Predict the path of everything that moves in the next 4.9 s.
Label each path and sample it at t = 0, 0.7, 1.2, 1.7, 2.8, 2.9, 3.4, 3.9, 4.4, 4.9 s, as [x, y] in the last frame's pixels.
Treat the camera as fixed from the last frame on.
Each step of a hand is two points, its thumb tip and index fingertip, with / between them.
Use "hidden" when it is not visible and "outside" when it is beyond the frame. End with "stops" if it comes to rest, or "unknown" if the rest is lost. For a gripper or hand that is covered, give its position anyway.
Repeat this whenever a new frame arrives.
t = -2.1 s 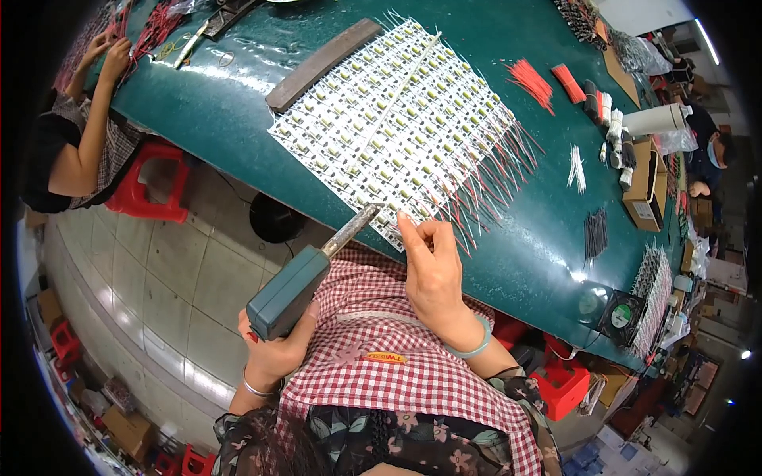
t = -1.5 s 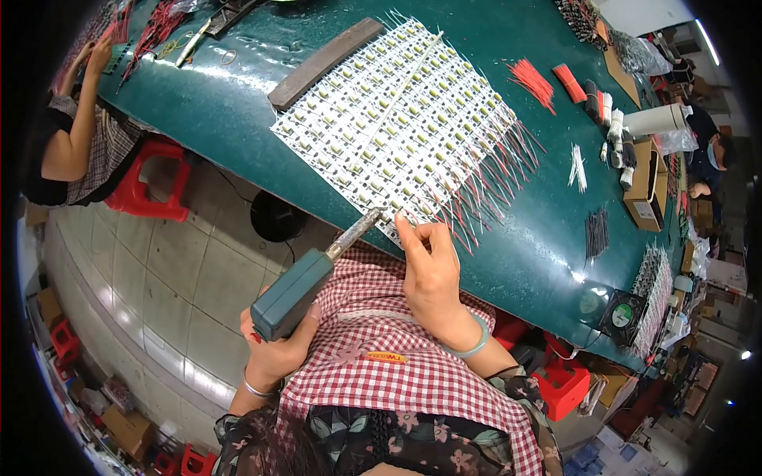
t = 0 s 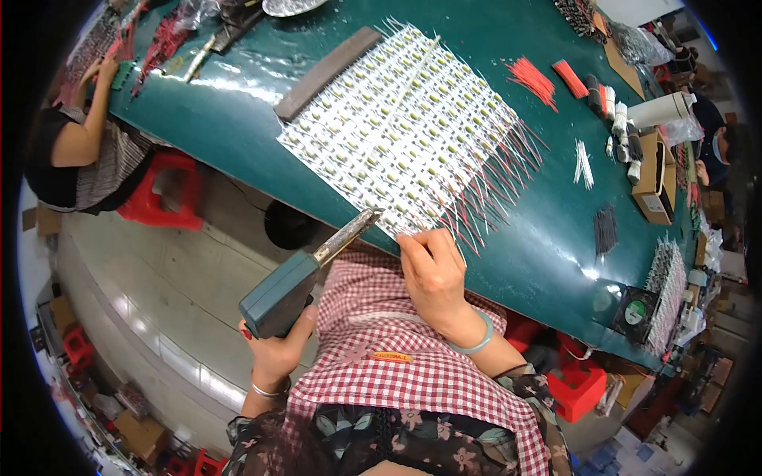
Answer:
dark green soldering gun: [287, 287] [298, 296] [308, 295] [294, 289] [237, 84] [236, 84] [238, 85] [253, 85] stops
long thin white strip: [406, 90] [406, 90] [406, 90] [406, 90] [406, 90] [406, 90] [406, 90] [396, 99] [365, 99] [332, 216]
left hand: [311, 313]/[302, 298] [313, 318]/[302, 306] [320, 319]/[310, 307] [315, 313]/[302, 296] [240, 96]/[248, 103] [241, 94]/[247, 101] [249, 101]/[224, 115] [365, 162]/[356, 140] [306, 185]/[306, 181] [270, 331]/[271, 328]

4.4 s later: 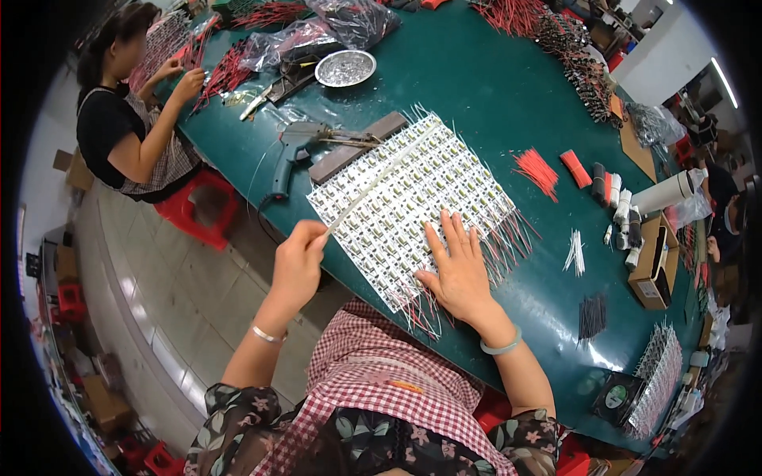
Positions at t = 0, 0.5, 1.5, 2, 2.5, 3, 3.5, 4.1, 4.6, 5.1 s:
long thin white strip: [381, 175] [339, 267] [384, 241] [415, 220] [404, 228] [427, 207] [432, 215] [431, 214] [430, 216] [448, 232]
left hand: [322, 236]/[323, 233] [263, 348]/[265, 346] [313, 306]/[316, 298] [349, 273]/[354, 265] [329, 288]/[329, 274] [352, 265]/[356, 257] [368, 263]/[368, 257] [365, 263]/[366, 255] [358, 268]/[362, 255] [369, 290]/[382, 278]

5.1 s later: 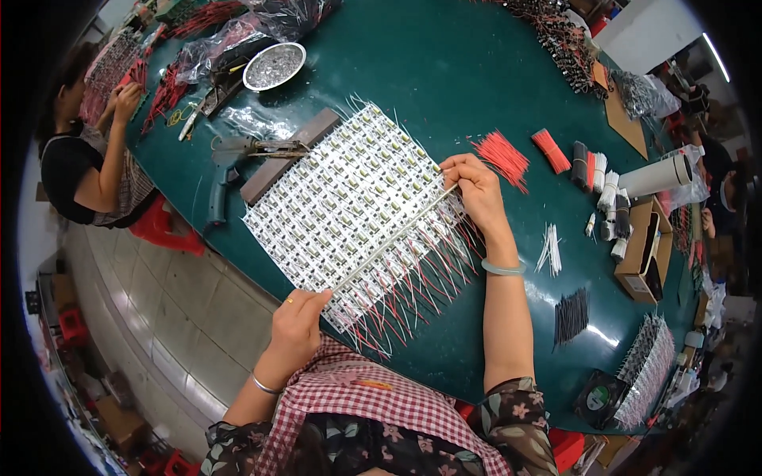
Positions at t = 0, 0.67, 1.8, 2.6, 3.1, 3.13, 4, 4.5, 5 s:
long thin white strip: [394, 239] [384, 229] [372, 217] [285, 183] [377, 229] [379, 228] [382, 236] stops
left hand: [317, 306]/[327, 294] [309, 295]/[322, 274] [286, 285]/[297, 268] [278, 294]/[287, 294] [315, 299]/[320, 288] [316, 298]/[321, 287] [319, 300]/[326, 287] [319, 306]/[328, 292] [322, 298]/[327, 285]
right hand: [460, 178]/[448, 184] [448, 169]/[441, 175] [479, 172]/[480, 170] [337, 323]/[340, 320] [447, 185]/[447, 179] [448, 181]/[449, 175] [436, 184]/[442, 183] [437, 193]/[444, 191] [449, 189]/[446, 181]

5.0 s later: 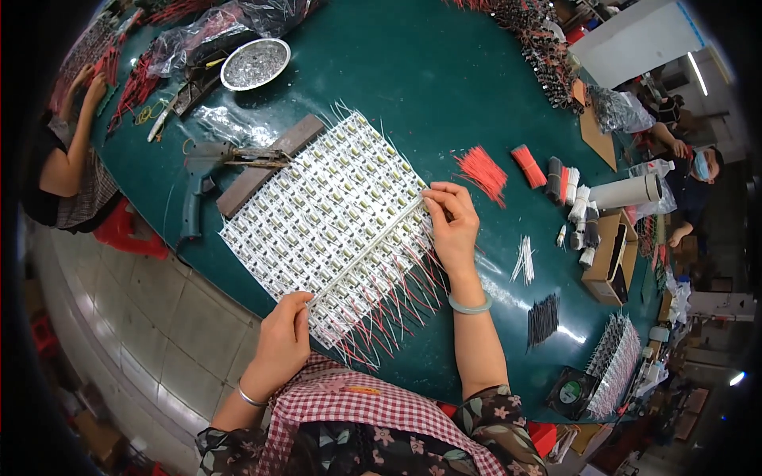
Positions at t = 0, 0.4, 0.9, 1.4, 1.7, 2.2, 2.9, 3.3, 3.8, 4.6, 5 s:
long thin white strip: [369, 249] [368, 246] [370, 251] [372, 248] [372, 250] [369, 248] [356, 245] [363, 238] [403, 134] [392, 115] [392, 115]
left hand: [305, 312]/[309, 298] [304, 312]/[312, 298] [312, 325]/[319, 307] [332, 291]/[340, 277] [336, 298]/[341, 280] [347, 275]/[346, 269] [334, 268]/[334, 262] [325, 269]/[325, 259] [339, 166]/[342, 158] [211, 173]/[209, 159] [176, 203]/[162, 195]
right hand: [429, 200]/[427, 192] [423, 199]/[423, 193] [425, 202]/[425, 198] [425, 200]/[428, 196] [423, 201]/[424, 196] [420, 200]/[423, 192] [410, 200]/[415, 191] [396, 206]/[405, 191] [391, 234]/[419, 190] [503, 248]/[521, 229] [464, 176]/[467, 170]

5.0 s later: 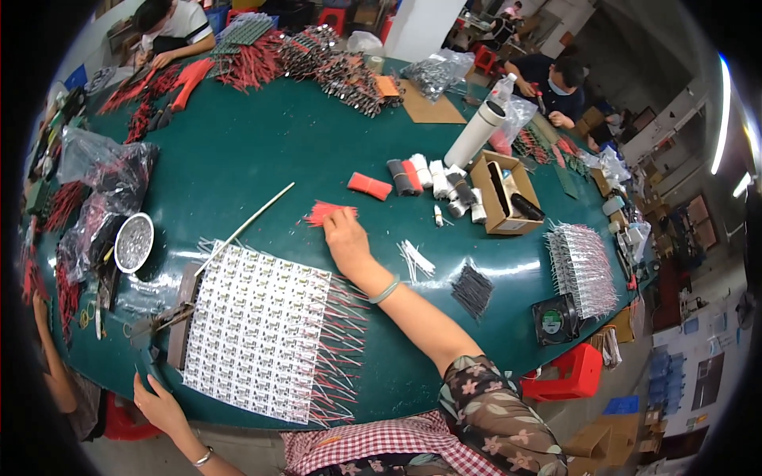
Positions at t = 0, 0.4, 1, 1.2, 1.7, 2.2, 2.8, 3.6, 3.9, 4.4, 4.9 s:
dark green soldering gun: [142, 337] [145, 334] [126, 375] [124, 374] [125, 382] [116, 393] [122, 358] [256, 323] [266, 320] [271, 319] [273, 319]
small bunch of red wires: hidden hidden hidden [328, 214] [298, 231] hidden hidden [305, 271] stops
left hand: [147, 377]/[134, 375] [154, 364]/[139, 358] [150, 384]/[142, 369] [143, 383]/[137, 366] [152, 396]/[133, 369] [147, 409]/[117, 374] [149, 367]/[135, 343] [269, 338]/[260, 331] [277, 335]/[267, 329] stops
right hand: [330, 230]/[329, 223] [332, 232]/[331, 229] [336, 229]/[330, 217] [333, 227]/[329, 219] [323, 251]/[318, 249] [322, 256]/[321, 250] [327, 266]/[323, 255] [319, 278]/[308, 268] stops

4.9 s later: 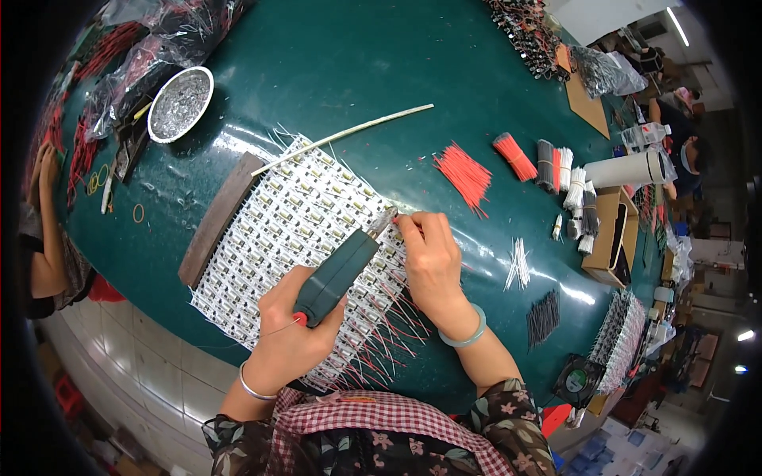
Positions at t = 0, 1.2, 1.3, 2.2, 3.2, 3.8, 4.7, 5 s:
dark green soldering gun: [339, 271] [332, 265] [326, 266] [335, 267] [339, 270] [304, 264] [140, 184] [165, 231]
left hand: [341, 298]/[325, 290] [336, 293]/[326, 287] [334, 293]/[324, 285] [336, 292]/[326, 288] [342, 295]/[328, 292] [318, 292]/[293, 273] [159, 204]/[148, 203] [194, 245]/[183, 235]
right hand: [410, 240]/[404, 218] [405, 234]/[406, 218] [407, 235]/[407, 218] [422, 230]/[410, 213] [416, 232]/[408, 214] [404, 235]/[403, 221] [410, 232]/[405, 217] [425, 232]/[413, 218]

